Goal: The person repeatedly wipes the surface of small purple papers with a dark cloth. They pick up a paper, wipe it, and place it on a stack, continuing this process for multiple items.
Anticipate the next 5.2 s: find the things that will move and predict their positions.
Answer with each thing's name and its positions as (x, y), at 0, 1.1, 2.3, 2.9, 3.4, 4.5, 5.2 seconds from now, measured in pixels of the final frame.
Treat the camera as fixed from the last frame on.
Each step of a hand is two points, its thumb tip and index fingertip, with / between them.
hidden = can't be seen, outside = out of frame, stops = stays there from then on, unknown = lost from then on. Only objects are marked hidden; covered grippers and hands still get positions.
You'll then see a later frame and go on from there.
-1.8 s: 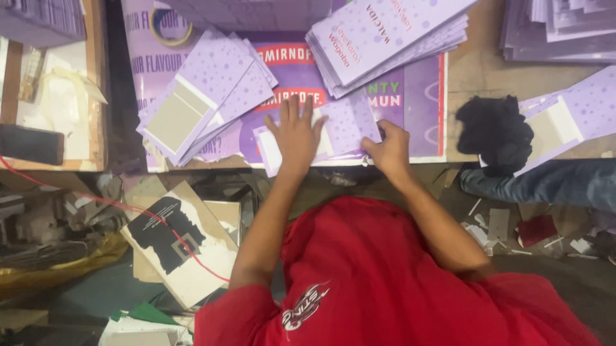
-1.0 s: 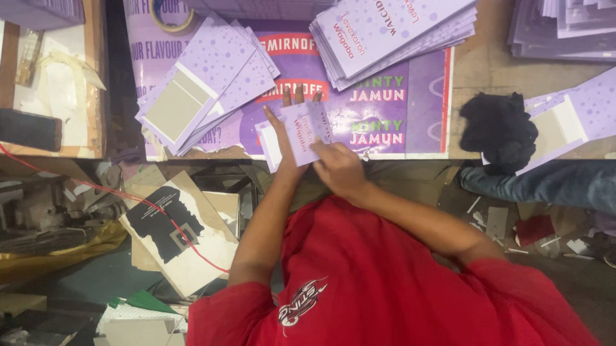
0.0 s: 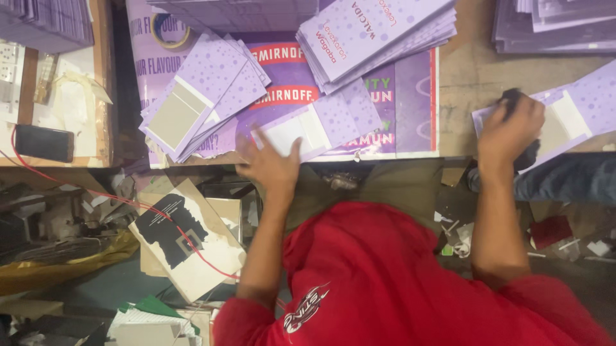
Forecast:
black cloth: (516, 130) (475, 130) (359, 135) (387, 121) (389, 139) stops
purple dotted paper card: (316, 127) (321, 183) (332, 142) (215, 104) (209, 109) stops
purple dotted paper card: (371, 21) (371, 21) (371, 21) (371, 21) (386, 58) (410, 17) (295, 159)
left hand: (304, 143)/(258, 128) (276, 207)/(271, 199) (276, 172)/(275, 171) (175, 160)/(169, 155) (306, 125)/(283, 97) (395, 69)/(379, 27) (272, 174)/(281, 153)
right hand: (495, 110)/(511, 98) (515, 117)/(530, 106) (341, 129)/(355, 116) (382, 109)/(397, 101) (432, 52)/(461, 34) outside (301, 250)/(303, 222)

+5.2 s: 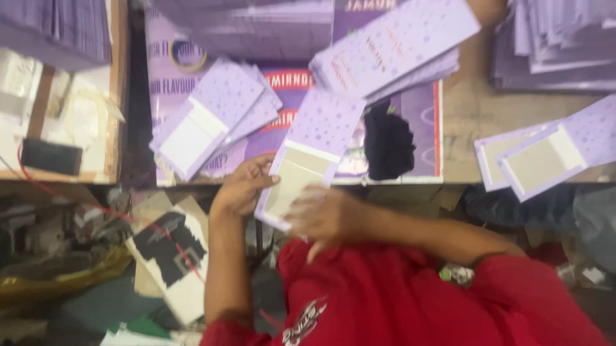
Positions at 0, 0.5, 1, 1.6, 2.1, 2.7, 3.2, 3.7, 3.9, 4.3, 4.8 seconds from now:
black cloth: (389, 142) (371, 140) (317, 135) (416, 139) (386, 127) (565, 138) stops
purple dotted paper card: (310, 159) (300, 160) (316, 156) (339, 151) (330, 149) (345, 154) (327, 150) (328, 147) (327, 150) (339, 149) (346, 147)
left hand: (280, 176)/(288, 155) (273, 152)/(271, 138) (295, 151)/(296, 133) (326, 185)/(326, 179) (318, 180)/(318, 177) (328, 182)/(337, 170) (348, 152)/(347, 126) (356, 153)/(352, 127) (354, 152)/(349, 126) (351, 155)/(343, 130) (357, 170)/(351, 140)
right hand: (311, 251)/(313, 223) (358, 153)/(370, 124) (321, 156)/(326, 132) (402, 154)/(417, 140) (389, 137)/(404, 120) (411, 145)/(409, 136) (371, 141)/(389, 136) (368, 156)/(385, 151) (374, 162)/(384, 155) (377, 154)/(384, 146) (381, 155)/(384, 148)

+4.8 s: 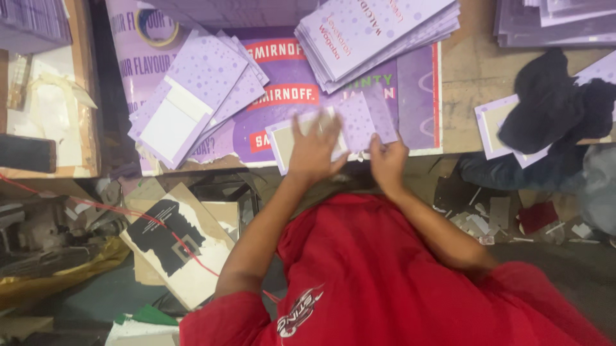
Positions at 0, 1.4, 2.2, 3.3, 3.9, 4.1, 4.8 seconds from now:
black cloth: (554, 104) (554, 104) (554, 104) (365, 114) (412, 94) (442, 96) (341, 139)
purple dotted paper card: (332, 131) (198, 106) stops
purple dotted paper card: (372, 21) (380, 9) (311, 105) (326, 142) (313, 136) (340, 138) (344, 128)
left hand: (345, 155)/(337, 124) (311, 116)/(281, 61) (221, 143)/(275, 82) (310, 131)/(305, 116) (293, 136)/(284, 119) (312, 145)/(304, 142) (316, 177)/(310, 112)
right hand: (368, 138)/(371, 130) (419, 5)/outside (314, 212)/(311, 203) (339, 126)/(346, 112) (412, 86)/(427, 79) (433, 117)/(450, 107) (335, 142)/(341, 131)

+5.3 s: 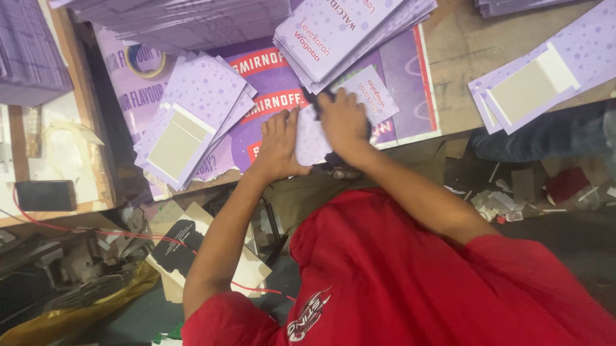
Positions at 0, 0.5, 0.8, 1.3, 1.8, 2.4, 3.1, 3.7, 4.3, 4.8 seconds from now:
black cloth: (337, 120) (475, 95) (487, 87) stops
purple dotted paper card: (332, 120) (310, 125) (313, 121) (314, 136) (315, 142) (297, 143) (317, 125) (198, 104) (195, 115) (195, 115)
purple dotted paper card: (345, 19) (345, 19) (345, 19) (345, 19) (345, 19) (345, 19) (345, 19) (345, 19) outside (305, 94)
left hand: (309, 170)/(294, 108) (274, 171)/(286, 131) (262, 141)/(288, 143) (343, 138)/(325, 105) (344, 140)/(327, 106) (334, 144)/(309, 113) (335, 163)/(329, 152) (240, 139)/(181, 90) (327, 91)/(296, 48) (306, 100)/(292, 74)
right hand: (327, 113)/(330, 102) (460, 75)/(486, 42) (372, 88)/(368, 71) (354, 117)/(368, 101) (356, 141)/(369, 121) (325, 159)/(327, 142) (363, 126)/(359, 126) (403, 29)/(412, 12) outside (367, 141)/(374, 144)

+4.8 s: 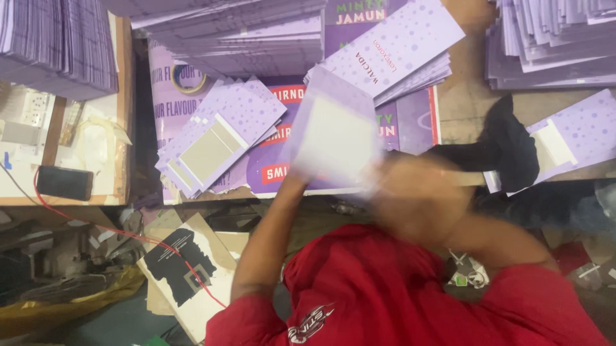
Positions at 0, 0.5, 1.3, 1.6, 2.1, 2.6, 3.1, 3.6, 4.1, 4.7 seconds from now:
black cloth: (496, 149) (496, 149) (483, 153) (424, 147) (389, 141) (395, 140) (488, 137) stops
purple dotted paper card: (335, 130) (303, 182) (319, 162) (318, 159) (340, 157) (341, 159) (338, 155) (330, 158) (328, 162) (324, 162)
left hand: (329, 134)/(320, 110) (289, 186)/(300, 172) (335, 175)/(324, 139) (341, 183)/(326, 141) (347, 187)/(327, 133) (347, 188)/(324, 135) (344, 191)/(323, 135) (340, 194)/(342, 144) stops
right hand: (379, 179)/(385, 182) (330, 200)/(337, 172) (471, 146)/(525, 126) (435, 171)/(438, 137) (368, 156)/(372, 135) (394, 157)/(402, 141) (372, 149)/(392, 130) (361, 150)/(380, 130) (359, 139)/(376, 123) (364, 165)/(382, 140)

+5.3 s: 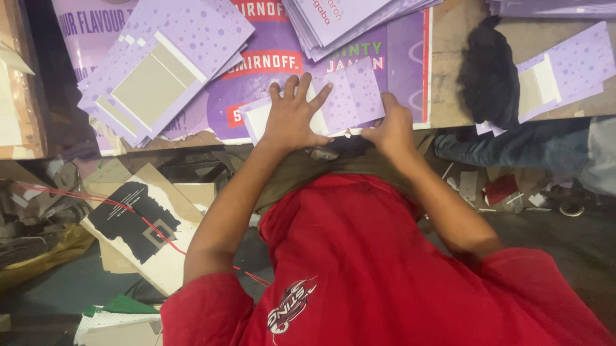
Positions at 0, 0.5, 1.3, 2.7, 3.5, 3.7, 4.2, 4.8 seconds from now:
black cloth: (488, 77) (488, 77) (488, 77) (488, 77) (356, 109) (320, 107) (469, 86) (328, 118)
purple dotted paper card: (313, 106) (333, 104) (324, 104) (287, 118) (315, 108) (322, 108) (317, 105) (320, 99)
left hand: (328, 147)/(328, 89) (341, 123)/(325, 89) (330, 87)/(314, 68) (315, 111)/(305, 86) (319, 146)/(301, 95) (318, 144)/(302, 89) (309, 127)/(297, 106) (300, 140)/(252, 109)
right hand: (363, 129)/(374, 108) (381, 103)/(386, 90) (367, 121)/(369, 99) (305, 152)/(303, 125) (366, 98)/(371, 82) (317, 112)/(317, 98) (466, 73)/(475, 62) (309, 124)/(311, 106)

